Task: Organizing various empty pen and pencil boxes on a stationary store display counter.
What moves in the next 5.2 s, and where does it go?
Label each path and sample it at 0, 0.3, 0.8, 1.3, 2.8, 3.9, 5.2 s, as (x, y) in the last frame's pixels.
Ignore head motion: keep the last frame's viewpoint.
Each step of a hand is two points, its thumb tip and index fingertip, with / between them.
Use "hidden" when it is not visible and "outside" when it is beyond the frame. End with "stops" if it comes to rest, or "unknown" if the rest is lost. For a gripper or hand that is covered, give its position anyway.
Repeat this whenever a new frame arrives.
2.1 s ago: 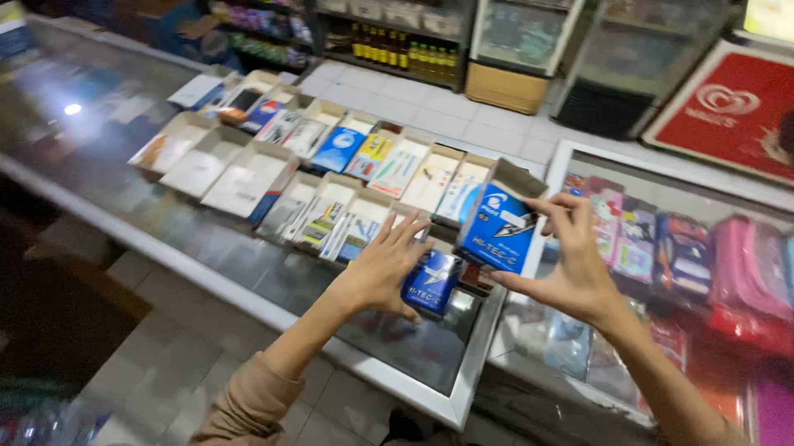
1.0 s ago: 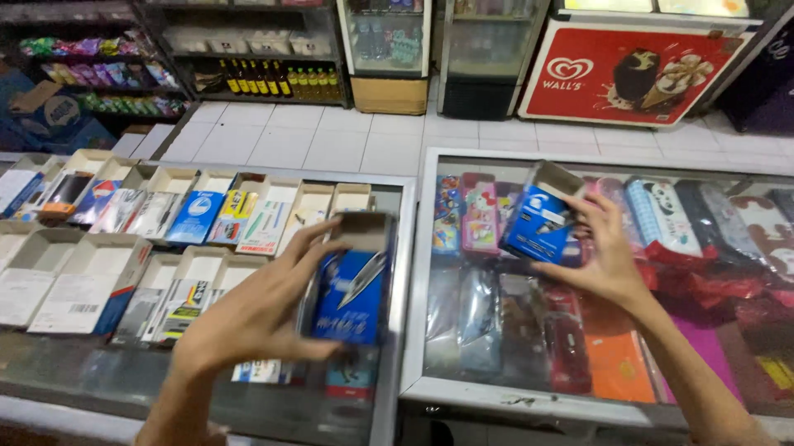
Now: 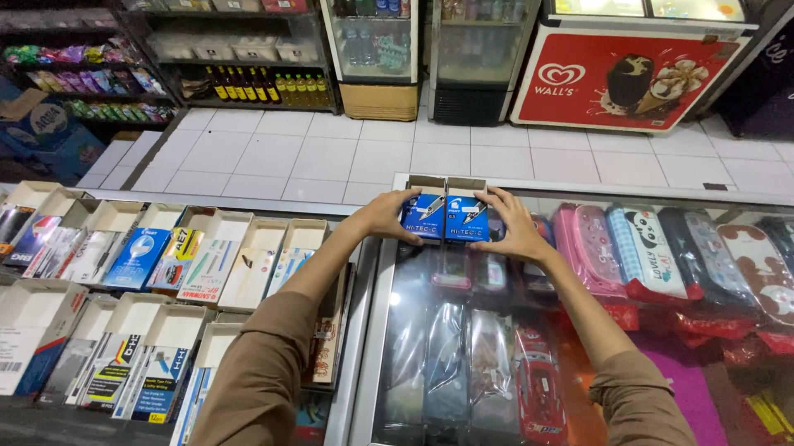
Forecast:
white Hi-Tech pen box: (208, 372) (208, 372) (208, 372) (208, 372) (586, 224) (551, 215) hidden
light blue and white pen box: hidden hidden hidden hidden (538, 262) (503, 211) hidden
left hand: (419, 244)/(422, 189) (417, 245)/(420, 189) (395, 228)/(402, 182) outside/(181, 334) (520, 322)/(527, 243) (500, 252)/(502, 193) (388, 427)/(445, 411)
right hand: (470, 251)/(474, 193) (469, 251)/(473, 194) (491, 225)/(509, 190) outside/(236, 359) (576, 271)/(598, 212) (554, 258)/(555, 198) (440, 312)/(436, 265)

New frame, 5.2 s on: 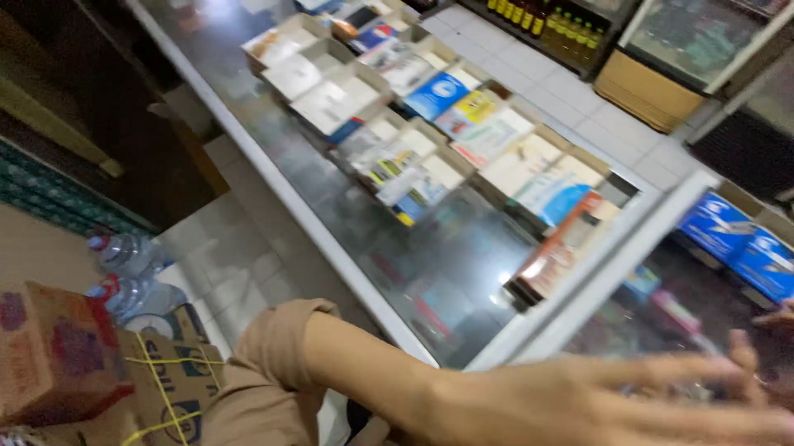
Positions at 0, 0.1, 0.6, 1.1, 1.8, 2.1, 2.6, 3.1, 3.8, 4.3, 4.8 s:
white, blue and black pen box with yellow tag: (422, 188) (422, 188) (426, 190) (487, 222) (766, 384) outside outside outside outside outside outside
white and black pen box with yellow tag: hidden hidden hidden (420, 194) (483, 305) outside outside outside outside hidden hidden
left hand: (657, 394)/(757, 437) (547, 363)/(596, 352) (366, 231)/(404, 147) (390, 229)/(430, 179) (404, 318)/(487, 272) outside/(693, 432) outside outside outside outside outside
right hand: (700, 340)/(757, 297) (631, 328)/(677, 284) (397, 231)/(455, 181) (440, 275)/(528, 229) (660, 407)/outside outside outside outside outside outside (612, 375)/(641, 360)

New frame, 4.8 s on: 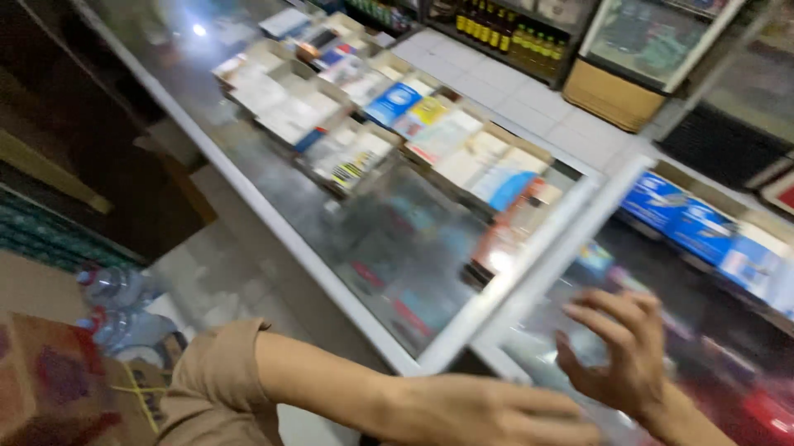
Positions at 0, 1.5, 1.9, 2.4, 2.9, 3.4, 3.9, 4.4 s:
black and yellow striped pen box: (359, 161) (451, 223) (593, 270) outside outside outside outside outside
dark gray 0.3 pen box: hidden (351, 174) (431, 231) outside outside outside outside outside
left hand: (520, 420)/(550, 430) (320, 206)/(347, 156) (373, 263)/(437, 204) outside outside outside outside outside
right hand: (558, 330)/(574, 308) (429, 281)/(476, 214) (544, 326)/(628, 273) outside outside outside outside outside

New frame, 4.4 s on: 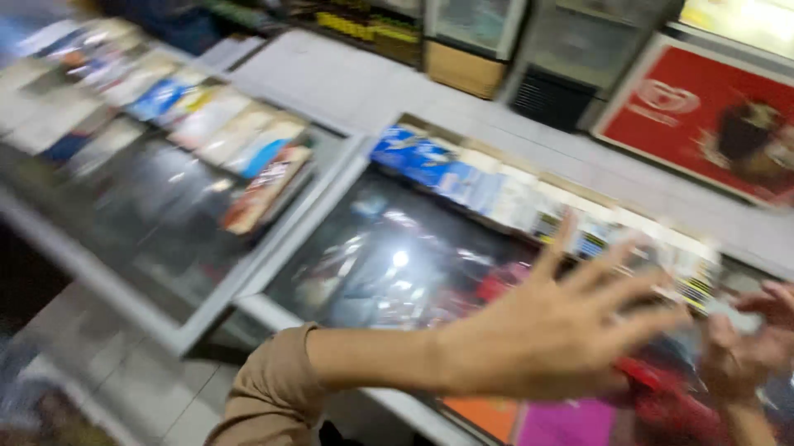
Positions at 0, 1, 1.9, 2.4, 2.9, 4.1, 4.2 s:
gray 0.28 pen box: (102, 146) (105, 155) (96, 208) (114, 253) (258, 392) (436, 264) (441, 260)
wide white box with barcode and red-blue side: (52, 121) (52, 121) (91, 128) (47, 121) (246, 279) (378, 204) (378, 203)
left hand: (619, 365)/(675, 309) outside (42, 155)/(64, 98) outside/(21, 100) (176, 325)/(223, 254) (336, 239)/(367, 182) (335, 239)/(367, 181)
right hand: (727, 312)/(765, 282) (105, 196)/(146, 142) (103, 266)/(143, 208) (112, 321)/(161, 256) outside/(311, 407) (421, 332)/(465, 265) (425, 327)/(469, 260)

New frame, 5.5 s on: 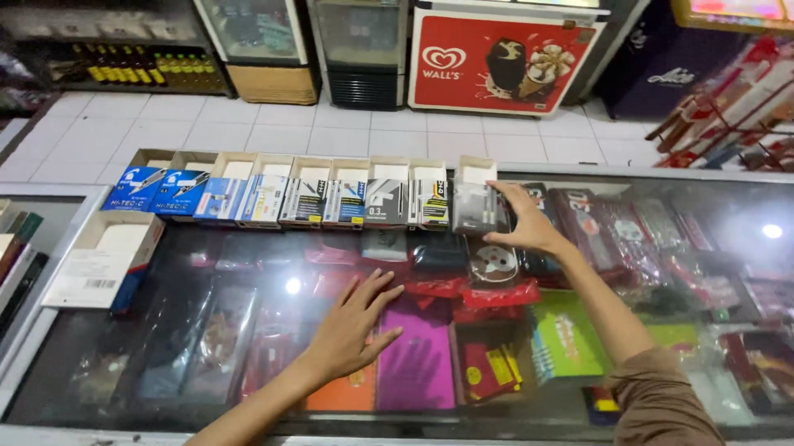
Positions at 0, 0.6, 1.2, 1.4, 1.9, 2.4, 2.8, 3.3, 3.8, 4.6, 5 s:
wide white box with gray interior: outside outside outside outside outside outside outside outside (140, 288) (183, 269) (182, 267)
left hand: (400, 331)/(401, 285) (402, 330)/(407, 287) outside/(331, 443) outside outside outside outside outside outside (7, 444)/(26, 429) (4, 444)/(22, 429)
right hand: (488, 238)/(489, 182) (479, 240)/(479, 181) (436, 267)/(440, 229) (287, 328)/(266, 293) outside outside outside outside (171, 353)/(173, 278) (205, 319)/(208, 245) (197, 321)/(209, 243)

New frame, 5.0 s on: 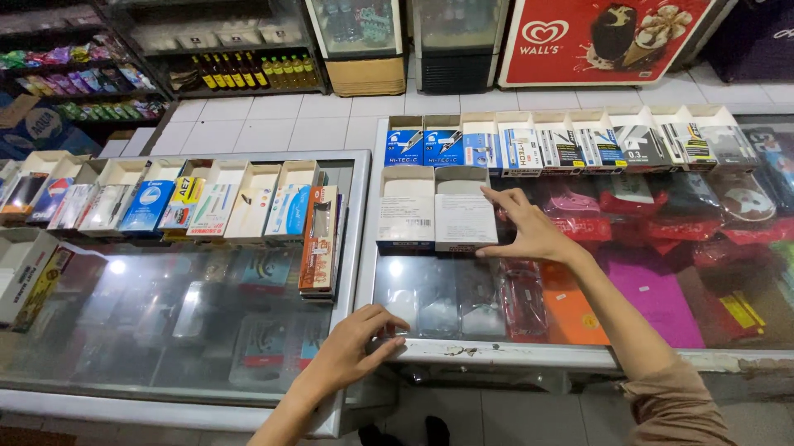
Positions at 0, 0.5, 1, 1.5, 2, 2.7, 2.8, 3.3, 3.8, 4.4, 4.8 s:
wide white box with gray interior and printed text: (17, 273) (17, 273) (17, 273) (17, 273) (17, 273) (26, 270) (41, 266) (180, 217) (630, 138) (625, 204) (593, 205)
wide white box with orange picture: outside outside outside outside outside outside outside (45, 219) (427, 239) (528, 215) (521, 214)
left hand: (400, 342)/(404, 332) (418, 256)/(415, 222) (416, 265)/(417, 228) (316, 345)/(322, 301) outside outside outside (4, 299)/outside (385, 314)/(382, 227) (510, 266)/(508, 205) (505, 266)/(503, 205)
right hand: (483, 256)/(483, 187) (484, 261)/(484, 199) (484, 267)/(483, 203) (406, 255)/(391, 190) (15, 318)/(31, 256) (61, 316)/(57, 254) (76, 316)/(71, 251) (214, 285)/(201, 215) (606, 230)/(663, 143) (650, 270)/(653, 197) (618, 259)/(612, 195)

